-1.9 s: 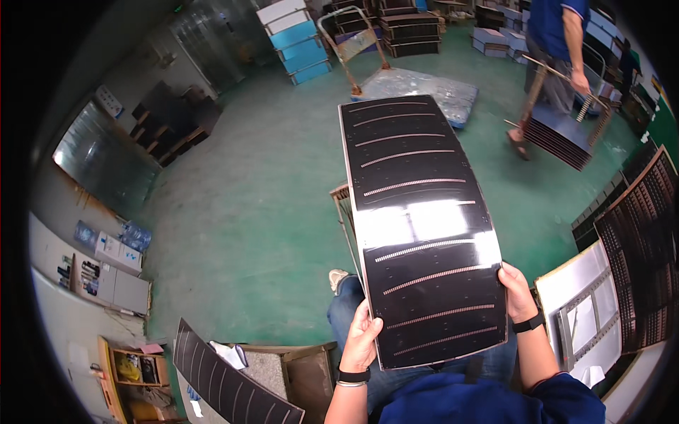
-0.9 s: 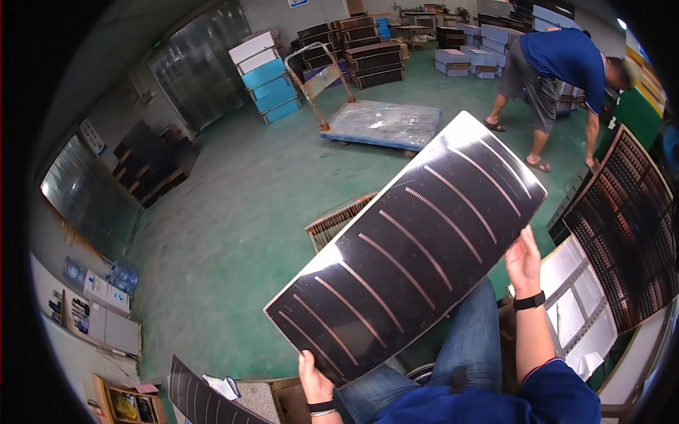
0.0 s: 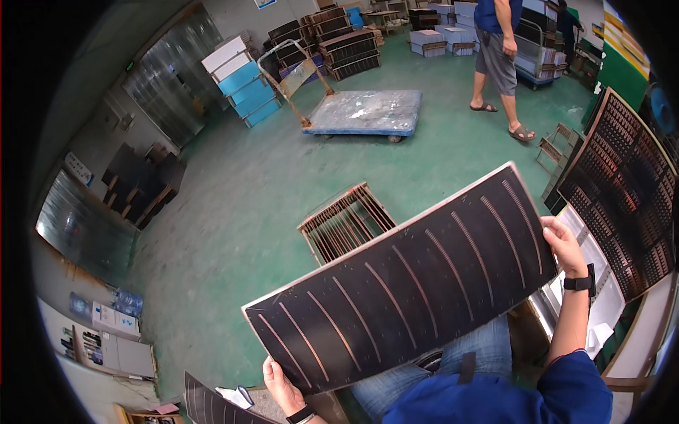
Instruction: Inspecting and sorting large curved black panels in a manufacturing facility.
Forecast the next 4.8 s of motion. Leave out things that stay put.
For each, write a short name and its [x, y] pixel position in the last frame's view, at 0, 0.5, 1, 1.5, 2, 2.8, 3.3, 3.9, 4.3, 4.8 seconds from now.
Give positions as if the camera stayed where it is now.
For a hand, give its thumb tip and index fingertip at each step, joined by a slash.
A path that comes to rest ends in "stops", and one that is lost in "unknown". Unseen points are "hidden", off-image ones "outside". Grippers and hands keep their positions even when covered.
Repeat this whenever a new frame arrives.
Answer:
large black circuit panel with copper stripes: [408, 288] [433, 309] [438, 298] [446, 292] [427, 294] [416, 288] [438, 293] [415, 197] [383, 223] [380, 228]
left hand: [273, 362]/[274, 355] [306, 361]/[293, 344] [297, 361]/[300, 349] [300, 364]/[299, 353] [280, 368]/[278, 359] [281, 362]/[274, 355] [312, 352]/[317, 338] [372, 332]/[374, 327] [338, 331]/[339, 325] [340, 330]/[340, 326]
right hand: [544, 230]/[538, 225] [567, 220]/[560, 214] [557, 223]/[544, 217] [555, 230]/[538, 228] [545, 218]/[525, 221] [564, 211]/[556, 204] [556, 222]/[544, 211] [450, 240]/[451, 223] [419, 253]/[415, 238] [411, 249]/[407, 235]

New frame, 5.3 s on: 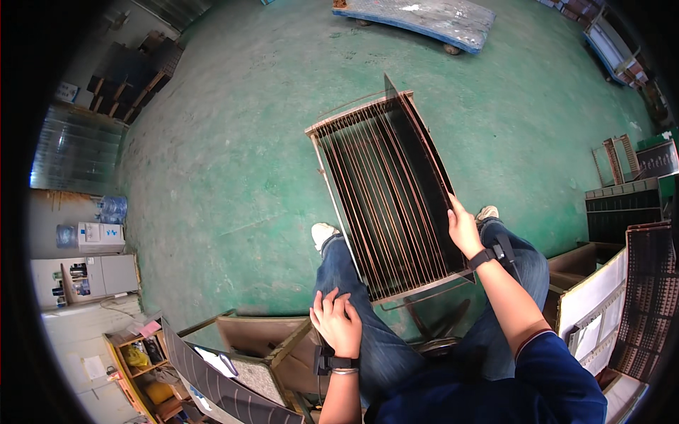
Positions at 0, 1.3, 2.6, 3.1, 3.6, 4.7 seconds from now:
large black circuit panel with copper stripes: hidden [468, 190] [489, 319] [487, 314] [482, 393] [445, 323]
left hand: [346, 303]/[347, 297] [357, 313]/[368, 298] [283, 352]/[284, 338] [262, 358]/[264, 333] [267, 359]/[263, 338] [294, 396]/[276, 362]
right hand: [451, 212]/[451, 193] [548, 263]/[532, 251] [632, 311]/[637, 282] [631, 315]/[630, 284] [642, 316]/[644, 305] [620, 285]/[617, 269]

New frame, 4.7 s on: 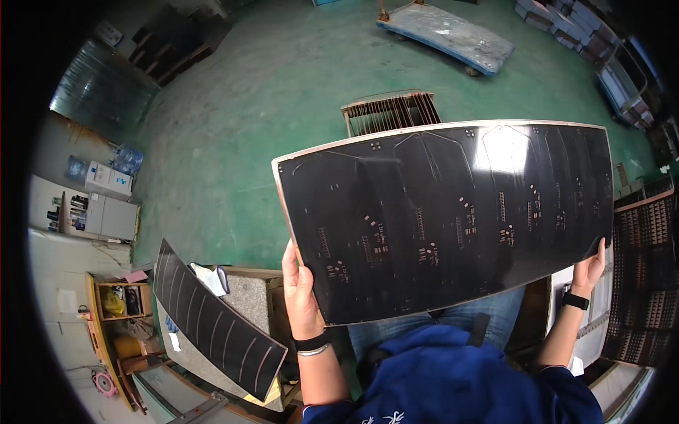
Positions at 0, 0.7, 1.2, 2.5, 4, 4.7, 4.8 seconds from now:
large black circuit panel with copper stripes: [451, 217] [456, 212] [464, 209] [482, 188] [434, 146] hidden hidden
left hand: [305, 266]/[295, 235] [292, 265]/[277, 240] [285, 265]/[273, 245] [298, 259]/[292, 242] unknown
right hand: [605, 242]/[599, 226] [601, 244]/[599, 225] [593, 249]/[591, 228] [561, 235]/[558, 208] [450, 171]/[451, 158] [435, 210]/[435, 202] [435, 208]/[436, 206]

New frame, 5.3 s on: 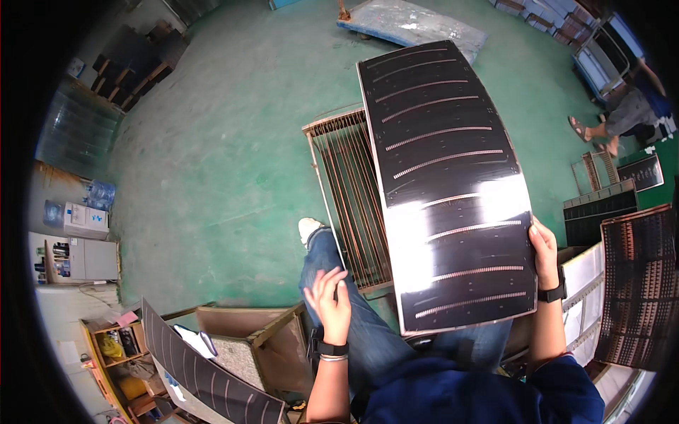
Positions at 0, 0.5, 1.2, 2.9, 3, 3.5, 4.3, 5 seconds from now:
large black circuit panel with copper stripes: [451, 180] [453, 219] [479, 190] [466, 311] [468, 308] [475, 280] [479, 266] [495, 236]
left hand: [344, 284]/[347, 274] [378, 319]/[378, 283] [334, 329]/[339, 302] [269, 320]/[270, 302] [271, 320]/[273, 300] [297, 329]/[297, 306] [277, 346]/[277, 316] [287, 337]/[303, 309]
right hand: [530, 228]/[515, 223] [534, 271]/[516, 256] [506, 294]/[506, 252] [605, 265]/[604, 243] [605, 264]/[604, 238] [580, 256]/[577, 239] [583, 272]/[581, 250] [569, 285]/[561, 256]

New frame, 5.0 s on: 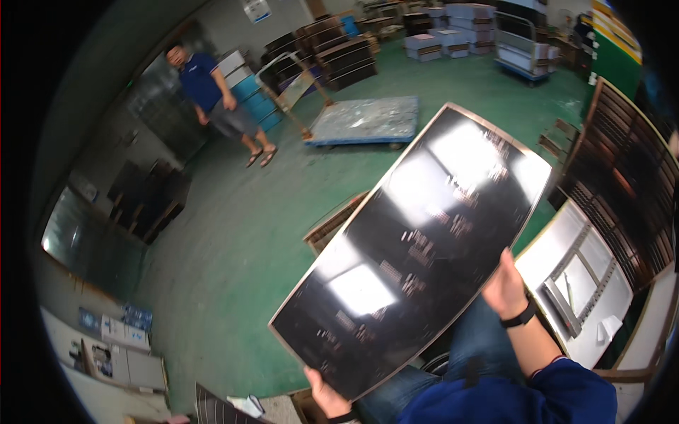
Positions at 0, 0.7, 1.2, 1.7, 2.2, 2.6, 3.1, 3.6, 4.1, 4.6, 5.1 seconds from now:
large black circuit panel with copper stripes: [414, 249] [432, 190] [378, 238] [381, 242] hidden hidden hidden hidden hidden hidden hidden
large black circuit panel with copper stripes: hidden hidden hidden hidden hidden hidden [388, 231] [373, 236] [407, 282] [418, 279] [416, 283]
left hand: [307, 369]/[318, 350] [359, 350]/[358, 343] [359, 349]/[360, 343] [359, 350]/[360, 345] [359, 353]/[360, 348] [359, 356]/[360, 350] [360, 347]/[362, 343] [373, 348]/[372, 333] [320, 374]/[317, 360] [302, 377]/[307, 368] [298, 383]/[301, 376]
right hand: [501, 249]/[483, 234] [468, 245]/[468, 229] [415, 266]/[412, 255] [408, 256]/[405, 246] [412, 287]/[402, 272] [411, 294]/[411, 289] [439, 236]/[433, 236] [443, 280]/[432, 277] [543, 214]/[534, 203] [546, 229]/[541, 213] [532, 238]/[525, 221]

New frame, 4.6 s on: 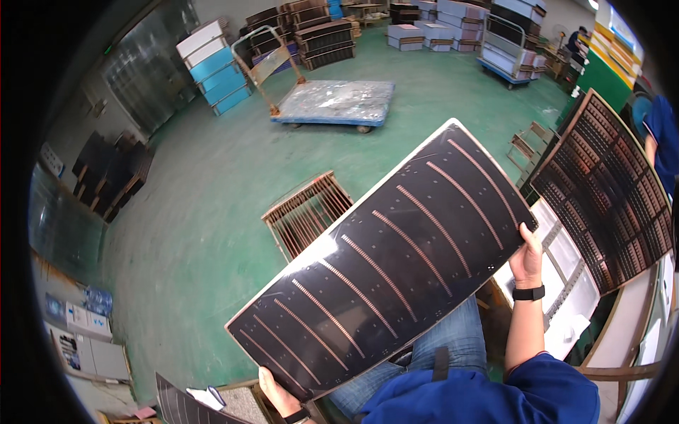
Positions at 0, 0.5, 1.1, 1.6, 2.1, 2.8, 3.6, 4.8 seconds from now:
large black circuit panel with copper stripes: [387, 265] [384, 269] [383, 270] [379, 281] [404, 304] [415, 286] [382, 190] [344, 216]
left hand: [262, 367]/[266, 356] [258, 373]/[260, 365] [254, 372]/[259, 364] [233, 385]/[231, 374] [259, 373]/[252, 364] [268, 368]/[263, 358] [327, 340]/[322, 324] [313, 331]/[316, 323]
right hand: [523, 224]/[518, 208] [509, 231]/[502, 213] [510, 232]/[498, 214] [522, 219]/[519, 209] [534, 218]/[529, 211] [521, 209]/[514, 200] [408, 283]/[401, 265] [377, 252]/[376, 238]

